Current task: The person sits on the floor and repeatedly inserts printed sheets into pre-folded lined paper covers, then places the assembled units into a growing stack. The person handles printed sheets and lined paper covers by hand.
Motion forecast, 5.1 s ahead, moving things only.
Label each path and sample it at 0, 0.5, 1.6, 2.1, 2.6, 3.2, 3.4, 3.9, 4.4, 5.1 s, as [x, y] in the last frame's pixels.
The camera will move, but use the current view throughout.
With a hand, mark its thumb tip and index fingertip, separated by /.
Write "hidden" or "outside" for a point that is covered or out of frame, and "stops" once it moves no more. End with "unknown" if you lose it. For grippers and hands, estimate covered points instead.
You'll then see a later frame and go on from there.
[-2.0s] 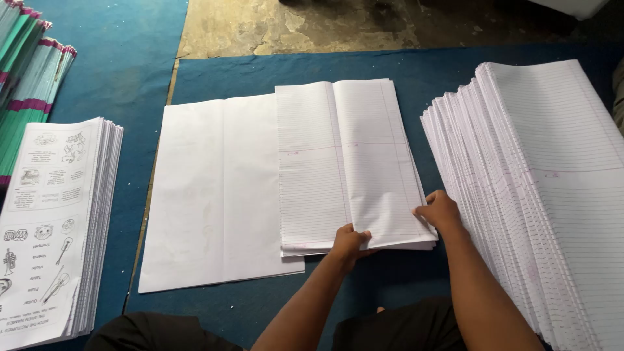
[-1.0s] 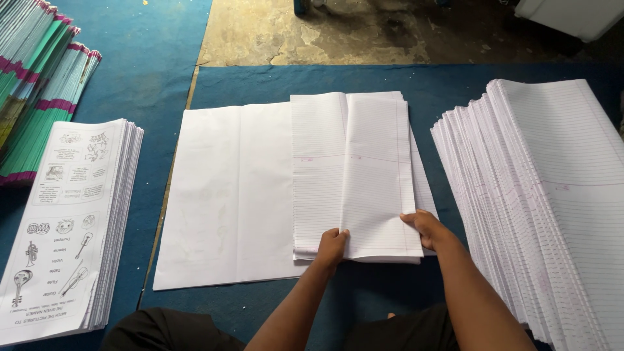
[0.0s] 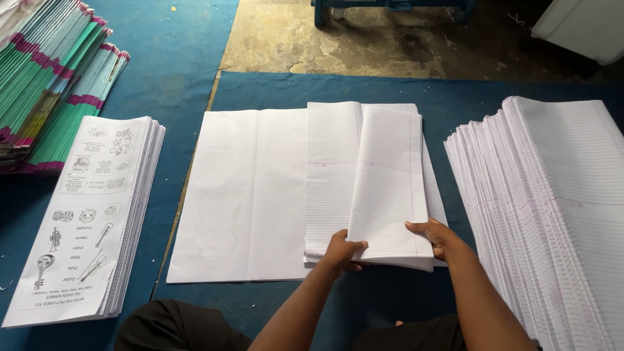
folded bundle of lined paper: [389, 181] [391, 179] [292, 183] [290, 182] [290, 182] [290, 182] [289, 182] [290, 183] [291, 182] [302, 176]
white sheet printed with pictures: [253, 193] [253, 193] [247, 187] [243, 187] [245, 187] [245, 186] [244, 186] [239, 187] [221, 188] [238, 186]
left hand: [366, 243]/[352, 237] [364, 234]/[355, 237] [188, 246]/[176, 243] [173, 230]/[182, 238] [176, 229]/[181, 236] [182, 232]/[182, 238] [184, 230]/[169, 230] [186, 231]/[185, 236] [190, 221]/[186, 233] [277, 209]/[274, 214]
right hand: [406, 225]/[415, 224] [411, 219]/[413, 214] [309, 224]/[312, 218] stops

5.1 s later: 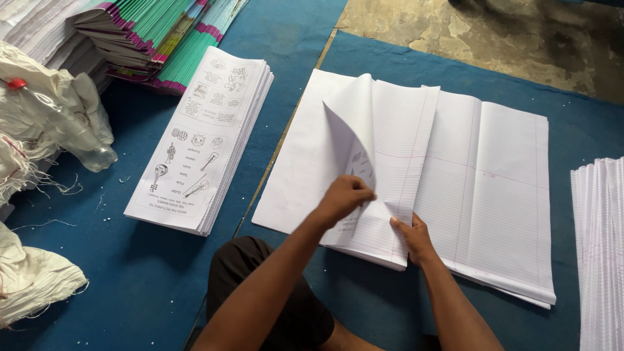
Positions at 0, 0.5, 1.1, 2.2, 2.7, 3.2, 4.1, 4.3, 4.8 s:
folded bundle of lined paper: [398, 168] [413, 145] hidden hidden hidden hidden hidden hidden hidden
white sheet printed with pictures: [356, 164] [381, 169] [388, 171] [369, 163] [367, 157] [367, 169] [368, 129] [375, 117] [408, 80]
left hand: [374, 196]/[369, 199] [398, 223]/[392, 221] [336, 198]/[335, 194] [331, 187]/[331, 190] [329, 183]/[329, 187] [332, 196]/[328, 199] [332, 128]/[335, 129] [339, 115]/[343, 113] [351, 121]/[358, 120]
right hand: [392, 220]/[393, 212] [392, 221]/[393, 215] [392, 226]/[391, 218] [406, 206]/[389, 215] [408, 202]/[384, 216] [371, 213]/[374, 215] [387, 201]/[392, 176] [388, 201]/[391, 180] [417, 142]/[421, 126]

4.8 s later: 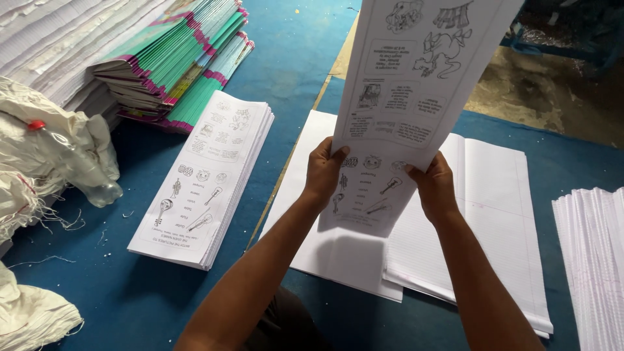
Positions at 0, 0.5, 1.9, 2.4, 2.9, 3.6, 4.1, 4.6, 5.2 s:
white sheet printed with pictures: [395, 112] [389, 125] [362, 109] [241, 128] [215, 161] [216, 168] [216, 166] [207, 168] [207, 168]
left hand: [347, 148]/[353, 147] [336, 169]/[341, 168] [303, 169]/[305, 168] [199, 164]/[200, 156] [172, 185]/[169, 180] [174, 189]/[166, 182] [174, 189]/[160, 169] [253, 187]/[240, 162] [356, 241]/[358, 234]
right hand: [407, 166]/[409, 152] [393, 180]/[395, 166] [359, 186]/[356, 180] [253, 181]/[255, 167] [213, 197]/[218, 190] [215, 202]/[244, 186] [217, 198]/[247, 186] [283, 193]/[299, 184] [388, 236]/[396, 227]

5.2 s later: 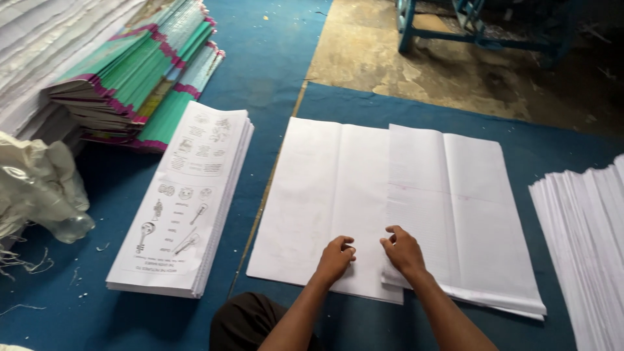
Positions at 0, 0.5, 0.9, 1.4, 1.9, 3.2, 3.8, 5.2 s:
left hand: [351, 248]/[352, 240] [378, 266]/[375, 256] [379, 267]/[376, 257] [381, 269]/[378, 258] [383, 268]/[379, 258] [402, 251]/[396, 258] [400, 257]/[398, 260] [394, 256]/[392, 261]
right hand: [382, 240]/[389, 229] [393, 278]/[399, 269] [397, 281]/[399, 271] [400, 282]/[400, 270] [400, 283]/[401, 270] [414, 262]/[417, 267] [450, 282]/[475, 277] outside

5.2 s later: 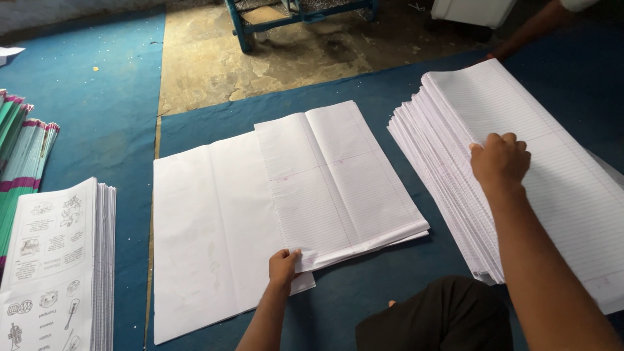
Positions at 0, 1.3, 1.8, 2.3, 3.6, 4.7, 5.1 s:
folded bundle of lined paper: [527, 161] [508, 164] [420, 147] [358, 145] [369, 167] [364, 163] [365, 163]
right hand: [473, 146]/[490, 144] [468, 170]/[494, 150] [405, 129]/[412, 123] [369, 133]/[375, 132] [405, 185]/[411, 174] [401, 182]/[409, 170] [400, 181]/[409, 169]

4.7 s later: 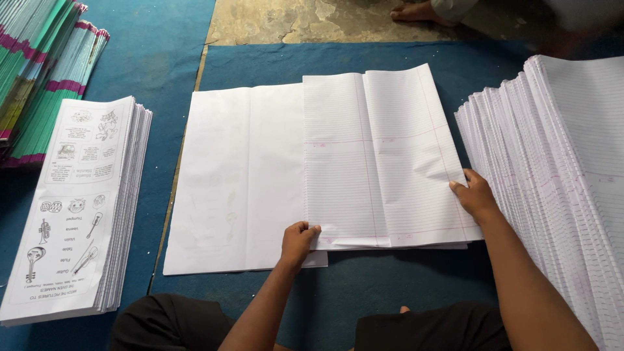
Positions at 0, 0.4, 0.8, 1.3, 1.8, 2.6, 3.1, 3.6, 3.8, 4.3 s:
folded bundle of lined paper: [417, 156] [418, 155] [419, 155] [419, 157] [415, 159] [419, 155] [407, 155] [402, 158] stops
thin set of lined sheets: [338, 156] [340, 157] [340, 156] [340, 157] [353, 140] [416, 150] [407, 155] [402, 158] stops
left hand: [317, 226]/[317, 230] [318, 226]/[318, 230] [319, 226]/[319, 229] [319, 226]/[319, 232] [375, 205]/[373, 211] [381, 223]/[376, 219] [386, 221]/[383, 221] [385, 225]/[382, 224] [384, 226]/[376, 226] [380, 222]/[379, 227]
right hand: [452, 184]/[464, 172] [451, 182]/[464, 170] [452, 184]/[462, 171] [450, 187]/[458, 173] [443, 193]/[462, 177] [446, 202]/[462, 203] [446, 211]/[459, 212] [431, 198]/[445, 205] [424, 200]/[443, 198] [421, 206]/[443, 197]

